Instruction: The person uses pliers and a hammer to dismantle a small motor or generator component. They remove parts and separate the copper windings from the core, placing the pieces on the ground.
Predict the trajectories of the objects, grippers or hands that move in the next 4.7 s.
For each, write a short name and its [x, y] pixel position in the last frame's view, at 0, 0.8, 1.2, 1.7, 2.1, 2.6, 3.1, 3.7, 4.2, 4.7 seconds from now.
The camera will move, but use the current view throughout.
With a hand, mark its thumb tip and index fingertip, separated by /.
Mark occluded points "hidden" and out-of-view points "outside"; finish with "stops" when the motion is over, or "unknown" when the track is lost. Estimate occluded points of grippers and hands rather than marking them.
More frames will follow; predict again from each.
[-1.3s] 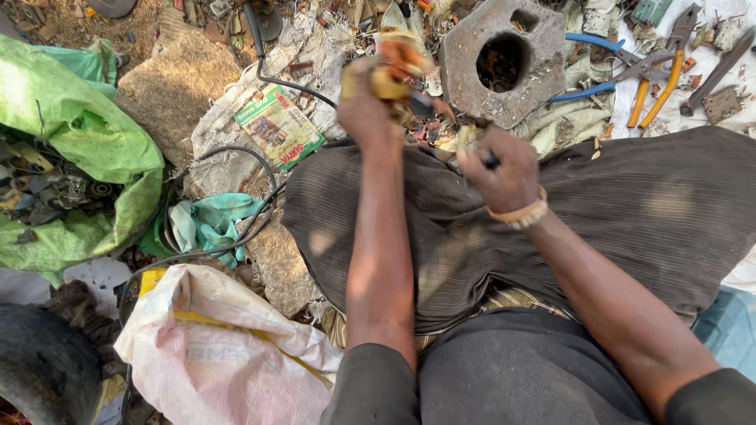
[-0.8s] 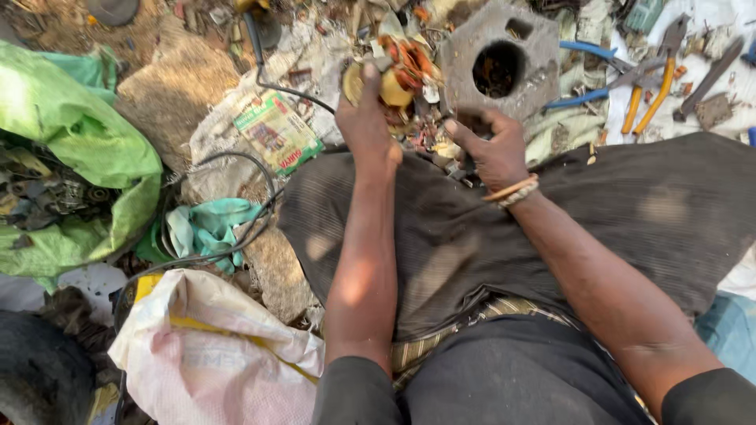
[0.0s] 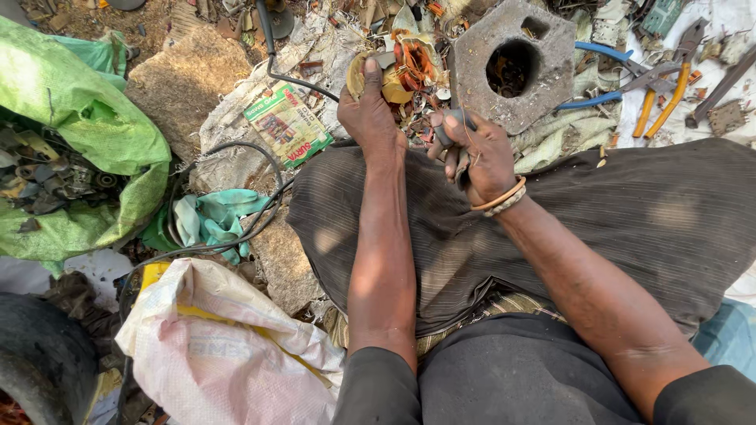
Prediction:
small motor core with copper windings: [396, 73] [355, 59] [345, 64] [432, 79] [462, 100] [457, 100] [448, 60] [449, 72] [455, 68] [476, 85]
hammer with steel handle: [463, 177] [484, 174] [526, 208] stops
dark gray metal motor piece: [455, 124] [512, 181] outside hidden hidden hidden hidden hidden hidden hidden
gray metal motor piece: hidden hidden hidden [443, 66] [475, 109] [470, 105] [464, 51] [466, 54] [475, 49] [487, 69]
left hand: [372, 64]/[372, 62] [319, 55]/[321, 52] [348, 56]/[362, 63] [398, 58]/[409, 56] [472, 90]/[460, 94] [461, 74]/[449, 91] [442, 46]/[442, 41] [443, 62]/[432, 56] [447, 60]/[443, 50] [480, 109]/[462, 74]
right hand: [452, 119]/[437, 122] [539, 156]/[504, 152] [272, 239]/[295, 123] [524, 85]/[543, 58] [455, 134]/[473, 101] [460, 126]/[472, 86] outside [719, 224]/[738, 221] outside outside

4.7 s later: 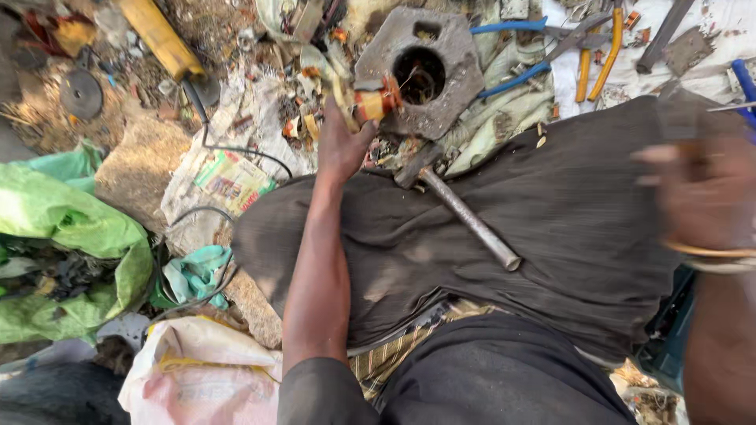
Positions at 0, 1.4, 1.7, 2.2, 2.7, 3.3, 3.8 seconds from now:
small motor core with copper windings: [364, 102] [370, 104] [377, 95] [369, 101] [372, 105] stops
screwdriver with brown handle: [709, 112] [386, 73] [385, 96] [390, 46] [397, 78] [427, 64] hidden
gray metal motor piece: [367, 85] hidden hidden hidden hidden hidden [400, 76]
left hand: [376, 123]/[348, 96] [369, 97]/[356, 89] [353, 74]/[358, 98] [350, 85]/[356, 106] [353, 84]/[353, 98] [364, 98]/[368, 102] [364, 84]/[347, 82]
right hand: [670, 144]/[687, 119] [404, 59]/[398, 51] [416, 125]/[420, 114] [402, 48]/[410, 41] [438, 78]/[438, 78] [441, 62]/[452, 59] unknown

